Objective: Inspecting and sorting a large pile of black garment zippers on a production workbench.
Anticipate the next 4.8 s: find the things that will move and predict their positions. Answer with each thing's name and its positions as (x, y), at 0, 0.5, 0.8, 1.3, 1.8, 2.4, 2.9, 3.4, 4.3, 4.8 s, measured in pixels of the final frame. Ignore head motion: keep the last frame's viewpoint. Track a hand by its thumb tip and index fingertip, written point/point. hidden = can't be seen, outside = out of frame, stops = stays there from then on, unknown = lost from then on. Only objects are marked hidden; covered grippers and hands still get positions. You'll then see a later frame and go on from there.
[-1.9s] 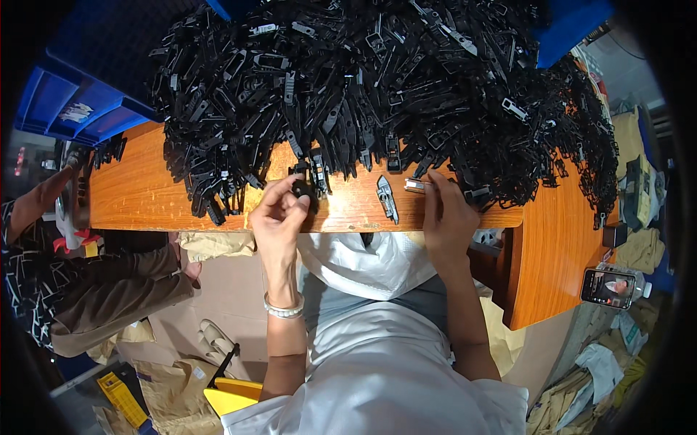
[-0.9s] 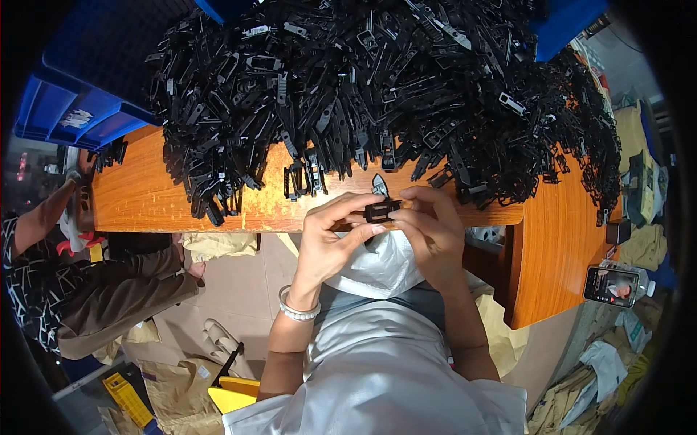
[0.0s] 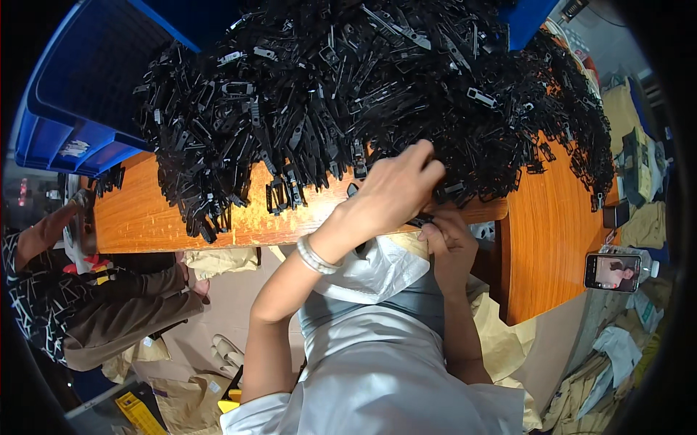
black plastic rectangular frame: (419, 221) (413, 220) (397, 211) hidden hidden hidden hidden hidden hidden hidden
black plastic clip body: hidden (369, 185) (388, 201) (372, 213) (390, 208) (402, 203) (377, 223) (370, 259) hidden hidden
black plastic clip lever: hidden hidden hidden hidden hidden (330, 152) (377, 205) (369, 253) hidden hidden
left hand: (425, 188)/(437, 171) (359, 190)/(361, 178) (368, 202)/(381, 198) (389, 213)/(393, 228) (335, 10)/(322, 14) (344, 157)/(336, 127) (371, 238)/(375, 198) (366, 273)/(370, 244) (347, 203)/(346, 216) (350, 197)/(350, 214)
right hand: (425, 227)/(424, 221) (429, 226)/(425, 217) (414, 216)/(412, 210) (399, 220)/(395, 203) (412, 216)/(408, 204) (420, 215)/(418, 195) (398, 237)/(400, 212) (392, 261)/(384, 244) (372, 224)/(370, 208) (368, 225)/(367, 206)

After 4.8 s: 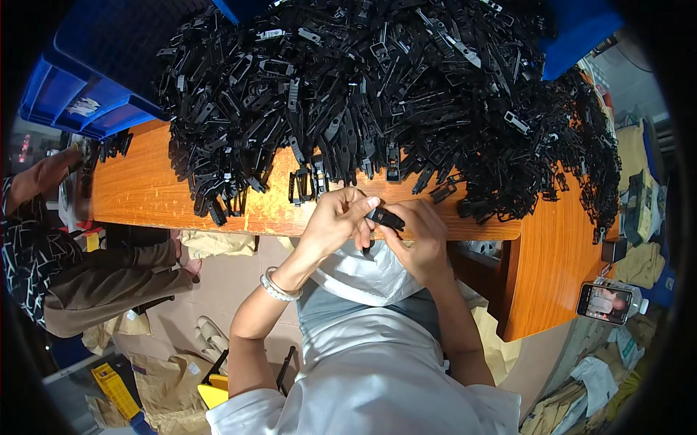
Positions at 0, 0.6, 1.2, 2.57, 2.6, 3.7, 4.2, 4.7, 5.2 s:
black plastic clip body: (386, 203) (386, 203) (386, 203) (394, 231) (393, 231) (404, 224) (417, 219) (392, 218) (394, 226)
black plastic rectangular frame: (386, 219) (418, 205) (414, 206) (411, 230) (410, 230) hidden hidden hidden hidden
black plastic rectangular frame: (298, 187) (298, 187) (288, 178) (283, 182) stops
left hand: (375, 197)/(371, 213) (306, 194)/(301, 195) (296, 189)/(288, 191) (386, 240)/(381, 220) (386, 242)/(382, 222) (400, 215)/(395, 214) (341, 81)/(342, 77) (363, 99)/(349, 96) (365, 190)/(376, 182)
right hand: (387, 227)/(391, 208) (417, 221)/(420, 210) (417, 223)/(417, 208) (428, 235)/(422, 233) (425, 235)/(420, 233) (413, 235)/(411, 222) (430, 229)/(425, 219) (407, 229)/(404, 220) (411, 234)/(413, 215)

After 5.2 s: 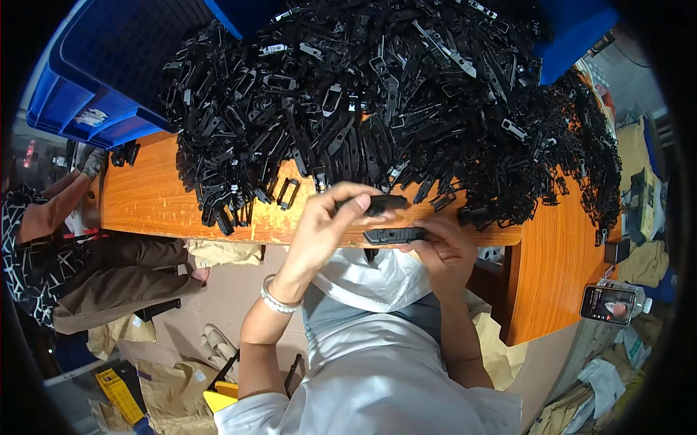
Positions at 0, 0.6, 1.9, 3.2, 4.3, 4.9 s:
black plastic clip lever: (379, 203) (384, 225) hidden hidden hidden hidden
black plastic rectangular frame: (288, 194) (288, 194) (358, 223) (372, 240) (374, 227) (369, 234)
small black slotted insert: (443, 201) hidden (406, 220) (383, 237) hidden hidden
black plastic clip body: (321, 183) (321, 183) (321, 183) (321, 183) (352, 224) (355, 234)
left hand: (366, 201)/(377, 193) (385, 259)/(381, 223) (359, 230)/(354, 211) (383, 253)/(380, 226) (346, 234)/(347, 225) (369, 245)/(368, 239)
right hand: (412, 242)/(414, 224) (415, 239)/(416, 216) (412, 222)/(427, 206) (390, 251)/(386, 242) (391, 228)/(384, 230) (386, 243)/(386, 240)

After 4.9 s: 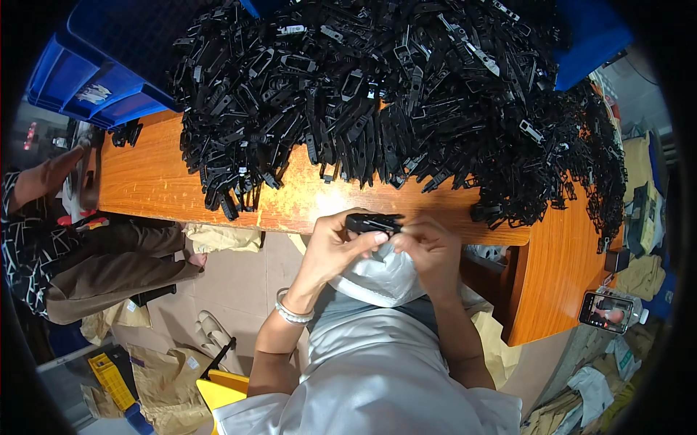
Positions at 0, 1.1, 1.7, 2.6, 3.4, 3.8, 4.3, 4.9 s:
black plastic clip body: (370, 224) (399, 209) (410, 213) (396, 231) hidden hidden hidden hidden
black plastic clip lever: hidden hidden (356, 103) (394, 222) hidden hidden hidden hidden
black plastic rectangular frame: hidden hidden hidden hidden hidden (294, 192) (409, 235) (429, 232)
small black slotted insert: hidden hidden hidden hidden hidden (482, 212) (437, 208) (437, 208)
left hand: (380, 236)/(378, 230) (372, 98)/(366, 102) (336, 117)/(335, 111) (391, 249)/(390, 214) (307, 156)/(301, 159) (311, 179)/(304, 181) (406, 248)/(401, 246) (426, 249)/(419, 244)
right hand: (397, 235)/(397, 232) (413, 222)/(415, 213) (421, 223)/(423, 212) (419, 239)/(413, 213) (421, 251)/(416, 245) (486, 220)/(495, 204) (448, 209)/(453, 194) (441, 182)/(446, 189)

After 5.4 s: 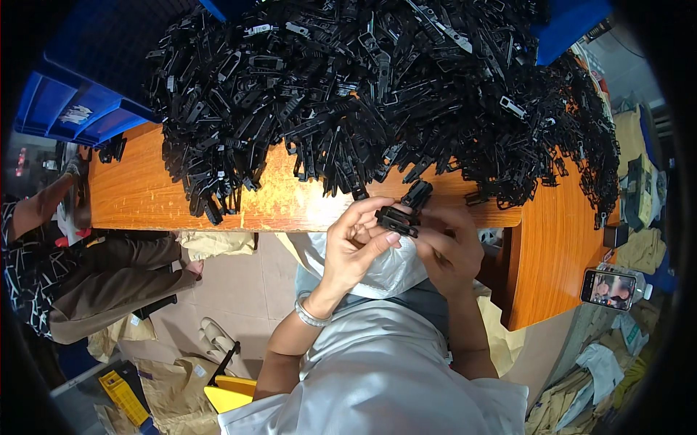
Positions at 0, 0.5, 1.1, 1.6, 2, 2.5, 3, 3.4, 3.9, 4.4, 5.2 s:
black plastic rectangular frame: (396, 221) (401, 229) (396, 233) (392, 228) (418, 219) (403, 203) (392, 209) hidden hidden hidden hidden
black plastic clip body: hidden hidden hidden hidden (318, 126) (322, 173) (380, 202) (371, 222) (344, 225) (343, 213) (362, 233)
black plastic clip lever: hidden hidden hidden hidden hidden hidden hidden hidden hidden (287, 115) (353, 215)
left hand: (395, 236)/(390, 197) (393, 244)/(393, 210) (391, 247)/(391, 211) (388, 243)/(385, 209) (310, 144)/(309, 134) (334, 174)/(315, 149) (368, 209)/(379, 205) (383, 229)/(383, 231) (311, 139)/(309, 136) (279, 127)/(282, 129) (355, 253)/(344, 213)
right hand: (418, 235)/(419, 229) (425, 243)/(421, 244) (411, 247)/(414, 234) (404, 245)/(402, 233) (422, 237)/(425, 222) (412, 221)/(414, 208) (402, 221)/(406, 215) (388, 236)/(392, 214) (367, 232)/(366, 218) (358, 222)/(362, 208) (382, 244)/(384, 222)

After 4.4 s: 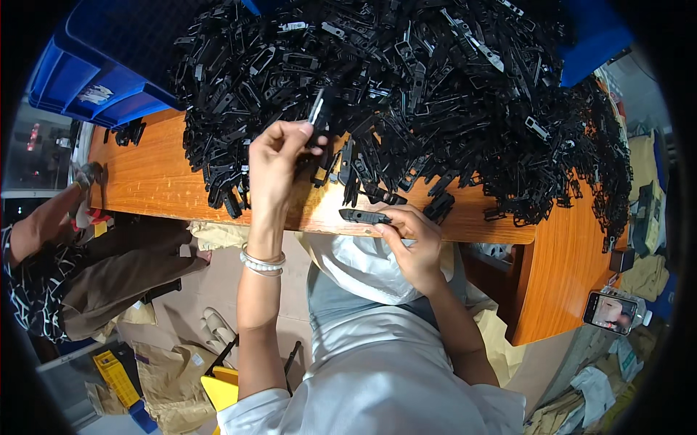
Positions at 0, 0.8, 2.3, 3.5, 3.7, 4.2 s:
black plastic clip body: (365, 216) (384, 238) hidden hidden hidden hidden
black plastic clip lever: (319, 114) (377, 219) hidden hidden hidden hidden
black plastic rectangular frame: hidden hidden hidden (320, 196) (396, 224) (428, 252)
left hand: (310, 126)/(313, 128) (376, 257)/(368, 217) (316, 180)/(310, 179) (323, 202)/(316, 177) (392, 238)/(387, 197) (396, 242)/(397, 217)
right hand: (379, 227)/(384, 213) (402, 250)/(407, 229) (440, 234)/(439, 227) (448, 208)/(459, 204) (424, 237)/(422, 229) (432, 256)/(438, 249)

